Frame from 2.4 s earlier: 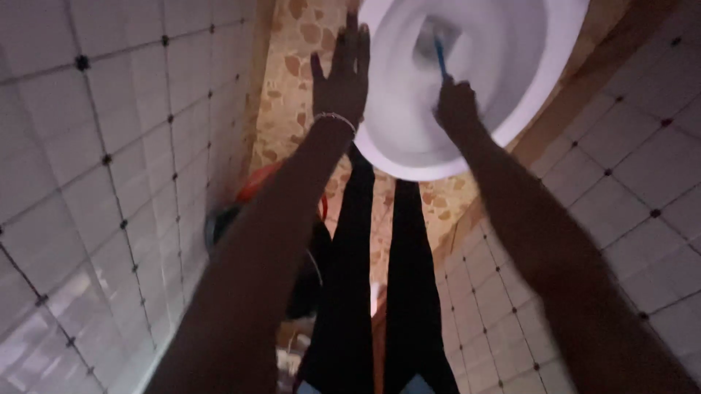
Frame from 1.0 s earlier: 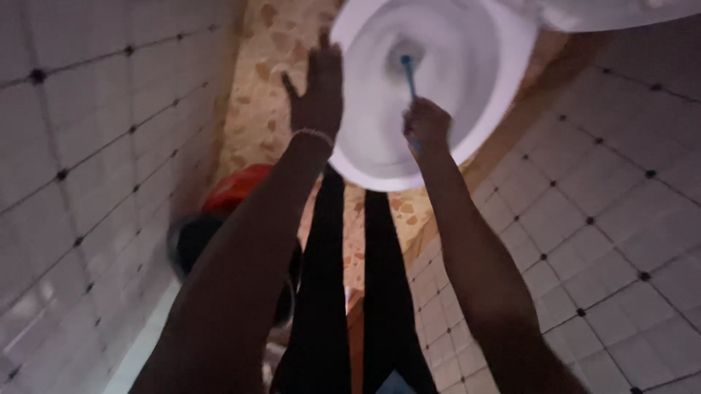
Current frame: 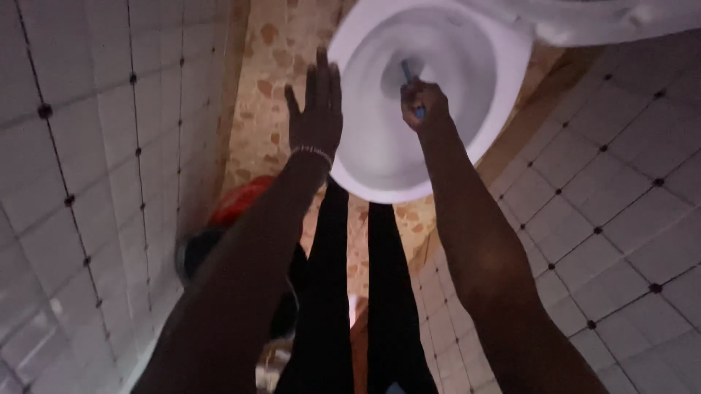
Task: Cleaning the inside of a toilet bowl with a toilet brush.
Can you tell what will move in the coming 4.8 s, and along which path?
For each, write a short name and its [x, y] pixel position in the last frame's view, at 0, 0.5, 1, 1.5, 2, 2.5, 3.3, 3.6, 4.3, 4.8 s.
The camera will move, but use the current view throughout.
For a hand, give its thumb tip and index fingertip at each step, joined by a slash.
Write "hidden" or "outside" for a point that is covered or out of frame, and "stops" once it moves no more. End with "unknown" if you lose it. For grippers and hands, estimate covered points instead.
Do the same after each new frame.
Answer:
blue toilet brush: [411, 81] [411, 105] [411, 94] [428, 112] [399, 99] [392, 118] [417, 84] [432, 113] [440, 125] [418, 108]
left hand: [318, 100]/[332, 60] [319, 97]/[333, 59] [318, 95]/[331, 58] [314, 94]/[327, 57] [325, 89]/[327, 60] [318, 89]/[325, 57] [322, 83]/[336, 48] [339, 90]/[344, 59] [336, 81]/[341, 51] [342, 84]/[349, 51]
right hand: [402, 73]/[408, 77] [418, 127]/[421, 119] [417, 109]/[414, 113] [429, 129]/[427, 130] [396, 185]/[397, 156] [422, 138]/[421, 136] [423, 92]/[422, 97] [430, 127]/[428, 126] [449, 147]/[438, 147] [425, 145]/[429, 132]

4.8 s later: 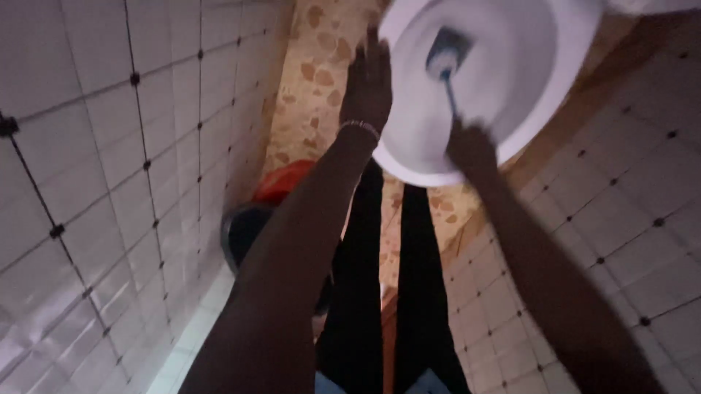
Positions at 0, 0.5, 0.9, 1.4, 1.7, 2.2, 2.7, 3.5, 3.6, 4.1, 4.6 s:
blue toilet brush: [451, 98] [444, 139] [469, 153] [449, 108] [449, 80] [460, 76] [460, 67] [452, 97] [454, 91] [462, 69] [457, 85]
left hand: [373, 76]/[382, 41] [373, 73]/[378, 39] [374, 75]/[382, 44] [365, 64]/[379, 27] [368, 68]/[381, 31] [365, 70]/[383, 36] [368, 72]/[390, 31] [379, 64]/[376, 30] [359, 76]/[377, 36] [360, 80]/[375, 39] [363, 77]/[369, 39]
right hand: [458, 138]/[463, 123] [463, 221]/[454, 193] [472, 206]/[468, 194] [451, 135]/[453, 128] [456, 100]/[454, 103] [466, 80]/[462, 87] [471, 88]/[466, 90] [446, 120]/[457, 110] [450, 125]/[459, 112] [460, 99]/[457, 92] [466, 90]/[464, 91]

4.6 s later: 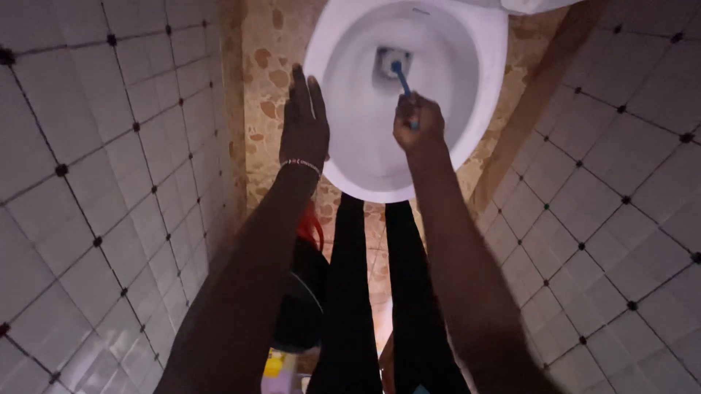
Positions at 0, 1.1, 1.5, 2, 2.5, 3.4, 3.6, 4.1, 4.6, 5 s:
blue toilet brush: [404, 86] [413, 95] [411, 64] [403, 72] [403, 78] [410, 69] [403, 73] [406, 76] [408, 69] [407, 67]
right hand: [414, 89]/[412, 91] [410, 94]/[407, 98] [417, 90]/[418, 84] [399, 91]/[403, 89] [418, 104]/[420, 95] [423, 88]/[435, 80] [417, 94]/[424, 82] [422, 102]/[417, 81] [417, 100]/[417, 80] [415, 84]/[416, 85]

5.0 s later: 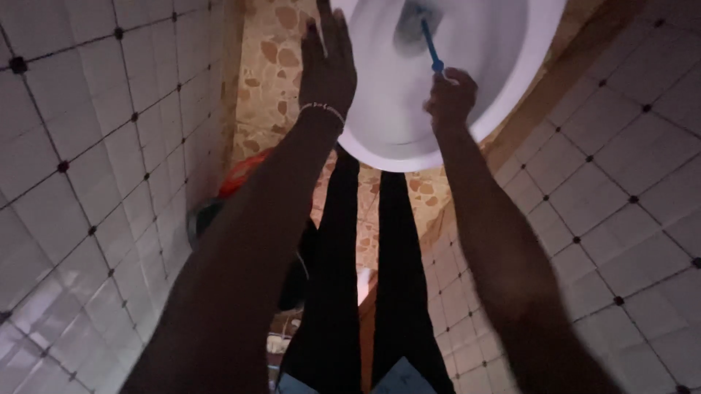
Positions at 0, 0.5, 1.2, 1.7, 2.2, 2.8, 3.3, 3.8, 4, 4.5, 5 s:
blue toilet brush: [434, 57] [434, 52] [432, 60] [434, 63] [429, 65] [443, 84] [468, 66] [469, 74] [493, 126] [416, 58] [398, 96]
right hand: [438, 77]/[438, 77] [442, 89]/[443, 74] [439, 88]/[442, 77] [434, 73]/[443, 66] [428, 80]/[431, 85] [444, 112]/[437, 107] [463, 118]/[462, 101] [465, 127]/[471, 108] [513, 167]/[505, 159] [414, 71]/[415, 73] [407, 135]/[407, 139]

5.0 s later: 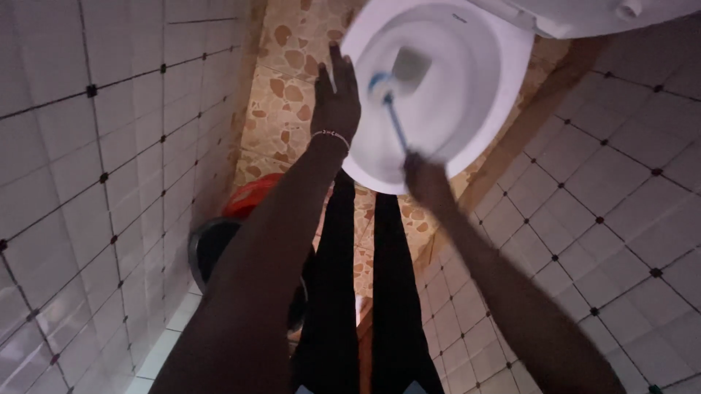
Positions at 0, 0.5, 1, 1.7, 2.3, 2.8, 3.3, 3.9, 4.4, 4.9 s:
blue toilet brush: [398, 128] [444, 137] [419, 132] [438, 92] [430, 87] [427, 120] [418, 103] [441, 79] [413, 109] [421, 123]
right hand: [406, 165]/[405, 167] [413, 214]/[416, 199] [430, 156]/[433, 157] [442, 107]/[442, 106] [441, 94]/[436, 93] [435, 153]/[436, 143] [415, 137]/[416, 140] [458, 90]/[455, 94] [405, 121]/[413, 115] [421, 148]/[424, 135]

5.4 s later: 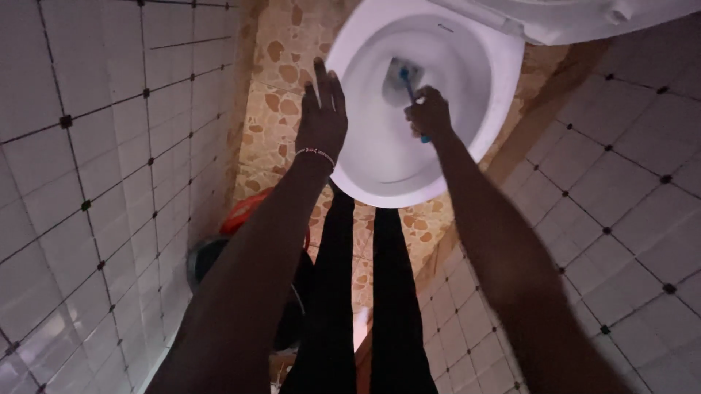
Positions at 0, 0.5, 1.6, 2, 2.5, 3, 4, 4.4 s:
blue toilet brush: [412, 96] [396, 126] [435, 149] [399, 93] [430, 132] [395, 110] [451, 174] [403, 116]
right hand: [408, 115]/[410, 107] [388, 146]/[393, 138] [434, 176]/[436, 161] [407, 100]/[404, 105] [433, 154]/[427, 153] [407, 129]/[399, 124] [467, 202]/[459, 196] [406, 126]/[402, 123]

